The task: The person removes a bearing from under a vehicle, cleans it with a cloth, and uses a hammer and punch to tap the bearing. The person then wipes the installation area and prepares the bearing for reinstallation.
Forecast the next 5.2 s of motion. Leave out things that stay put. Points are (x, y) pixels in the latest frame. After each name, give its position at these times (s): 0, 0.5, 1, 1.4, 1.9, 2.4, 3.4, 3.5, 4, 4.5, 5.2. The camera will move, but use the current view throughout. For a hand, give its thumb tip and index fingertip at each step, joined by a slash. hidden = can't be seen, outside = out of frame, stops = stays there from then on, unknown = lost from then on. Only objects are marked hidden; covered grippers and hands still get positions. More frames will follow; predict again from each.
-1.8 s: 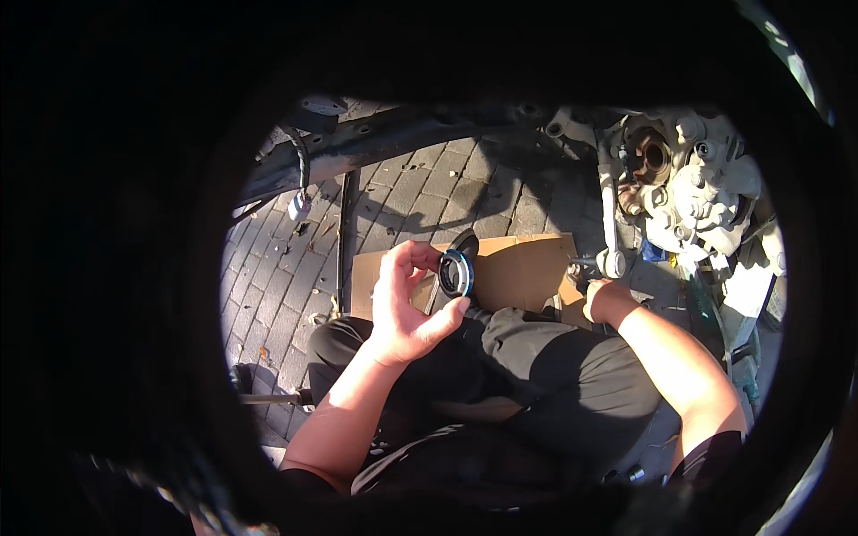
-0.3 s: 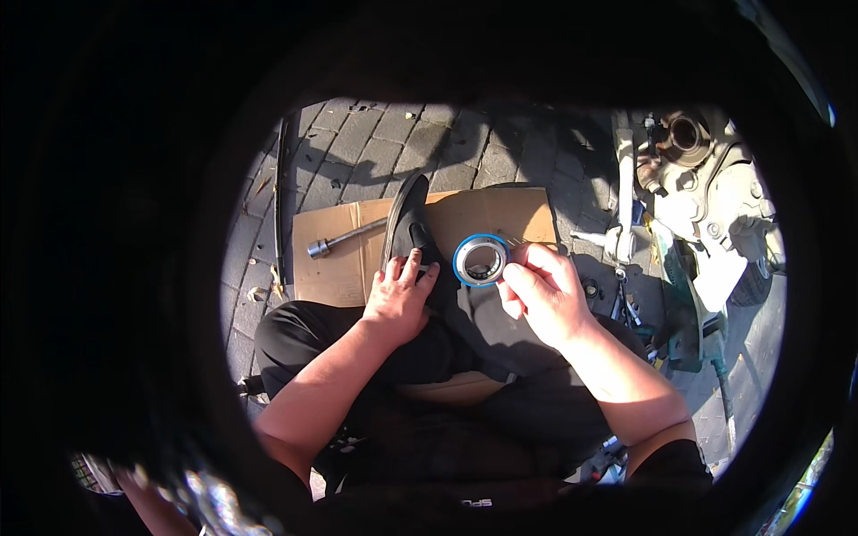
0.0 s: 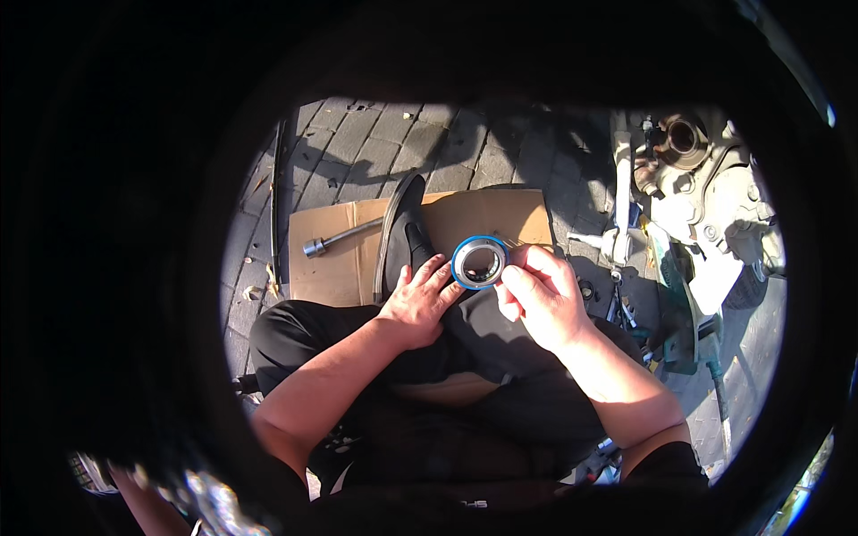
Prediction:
left hand: (440, 327)/(470, 279) (472, 354)/(498, 296) (473, 352)/(499, 293) (472, 353)/(500, 293) (472, 353)/(499, 293) (474, 316)/(476, 272) (479, 299)/(462, 235) (480, 299)/(463, 235) (478, 292)/(460, 232) (467, 278)/(462, 239) (478, 304)/(465, 236)
right hand: (506, 269)/(499, 276) (505, 270)/(494, 272) (510, 266)/(502, 275) (508, 267)/(501, 274) (508, 270)/(499, 272) (509, 270)/(504, 275) (502, 280)/(509, 286) (501, 279)/(509, 285) (505, 274)/(511, 282) (504, 280)/(511, 267) (497, 294)/(502, 280)

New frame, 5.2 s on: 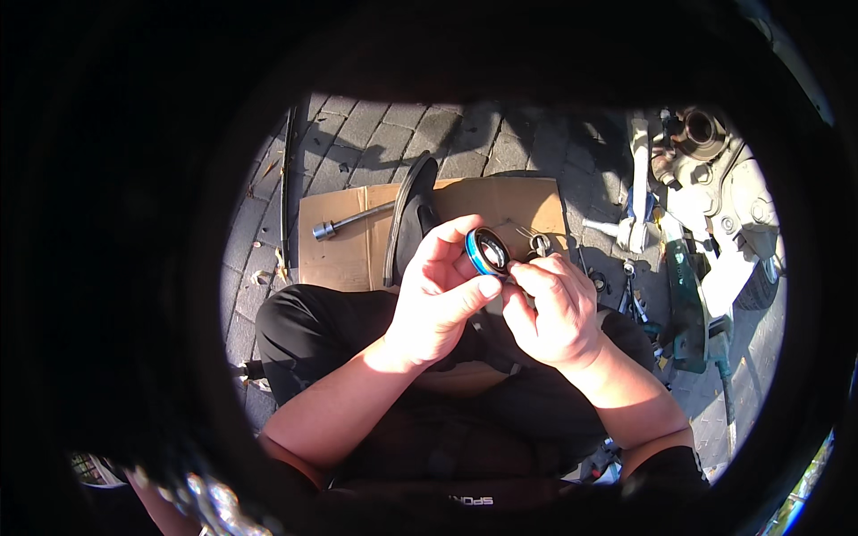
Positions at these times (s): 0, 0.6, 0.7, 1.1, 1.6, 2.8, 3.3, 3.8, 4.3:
blue-rimmed ring seal (bearing): (488, 253) (491, 273) (491, 275) (494, 272) (495, 273) (431, 259) (437, 261) (425, 268) (426, 266)
left hand: (491, 290)/(479, 220) (502, 317)/(490, 240) (504, 319)/(492, 242) (498, 313)/(490, 241) (505, 314)/(494, 241) (443, 277)/(430, 248) (449, 278)/(437, 250) (435, 282)/(428, 256) (433, 282)/(428, 255)
right hand: (511, 280)/(517, 265) (504, 294)/(512, 298) (506, 292)/(513, 299) (505, 286)/(513, 297) (509, 287)/(515, 297) (524, 286)/(528, 279) (515, 289)/(530, 288) (537, 244)/(544, 238) (537, 248)/(545, 231)

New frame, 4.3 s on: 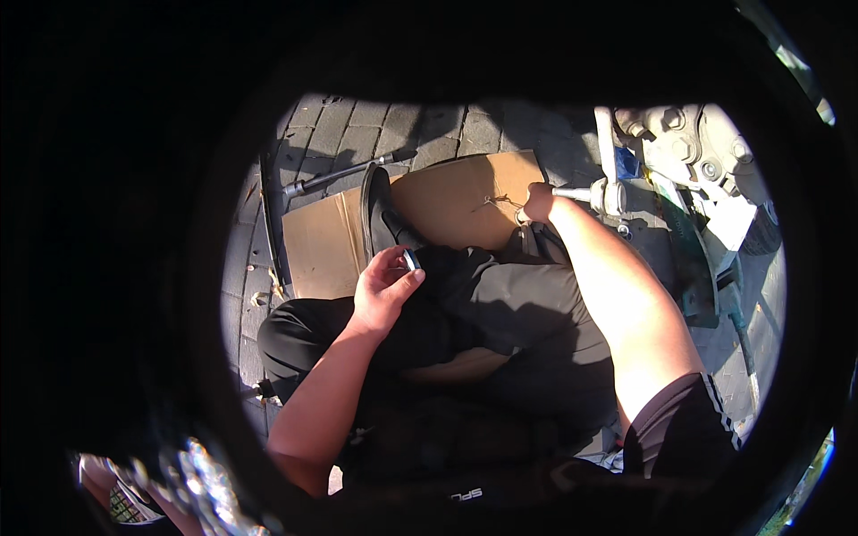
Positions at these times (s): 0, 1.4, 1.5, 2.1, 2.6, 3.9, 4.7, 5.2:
blue-rimmed ring seal (bearing): (410, 260) (413, 259) (408, 259) (364, 258) (408, 248) (318, 254) (306, 237) (319, 227)
steel extension bar with socket: (346, 170) (346, 170) (346, 170) (346, 170) (346, 170) (342, 181) (401, 264) (366, 305)
left hand: (419, 275)/(412, 249) (424, 273)/(415, 249) (415, 270)/(410, 246) (342, 279)/(370, 227) (419, 269)/(390, 227) (302, 260)/(319, 235) (293, 249)/(311, 233) (298, 242)/(326, 223)
right hand: (527, 222)/(533, 203) (563, 262)/(577, 256) (562, 256)/(574, 249) (563, 237)/(567, 238) (478, 229)/(467, 207) (382, 184)/(386, 179) (485, 298)/(496, 312) (458, 333)/(480, 339)

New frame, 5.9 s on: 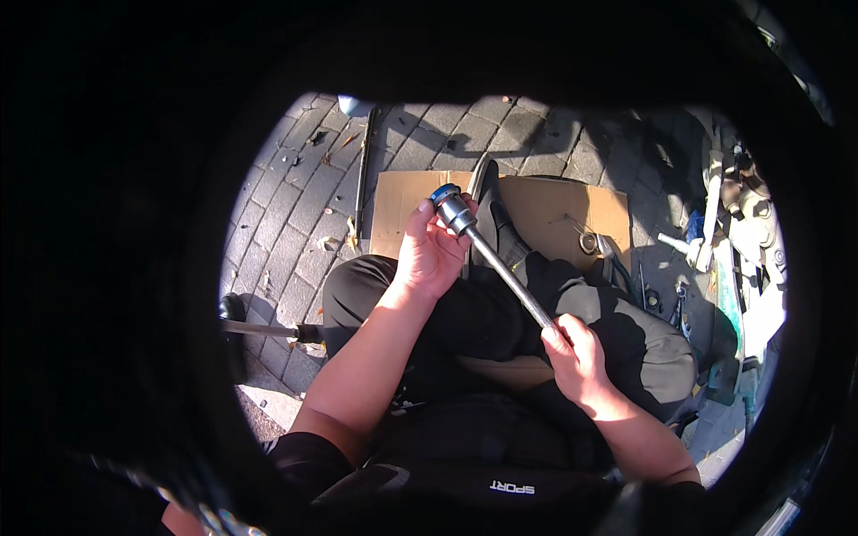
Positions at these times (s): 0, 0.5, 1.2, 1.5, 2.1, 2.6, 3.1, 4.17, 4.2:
blue-rimmed ring seal (bearing): (444, 196) (443, 195) (449, 202) (452, 203) (442, 204) (446, 206) (454, 213) (471, 231) (471, 230)
steel extension bar with socket: (505, 275) (511, 273) (527, 257) (523, 261) (536, 256) (526, 258) (523, 266) (567, 290) (556, 296)
left hand: (423, 201)/(454, 196) (424, 199)/(450, 198) (432, 205)/(456, 198) (438, 207)/(454, 202) (423, 201)/(448, 206) (422, 204)/(452, 206) (439, 207)/(460, 211) (452, 221)/(478, 229) (452, 220)/(477, 229)
right hand: (544, 329)/(552, 342) (546, 329)/(553, 342) (555, 316)/(556, 333) (556, 320)/(559, 336) (566, 312)/(564, 332) (567, 314)/(565, 333) (563, 317)/(561, 335) (518, 340)/(530, 347) (511, 353)/(525, 354)

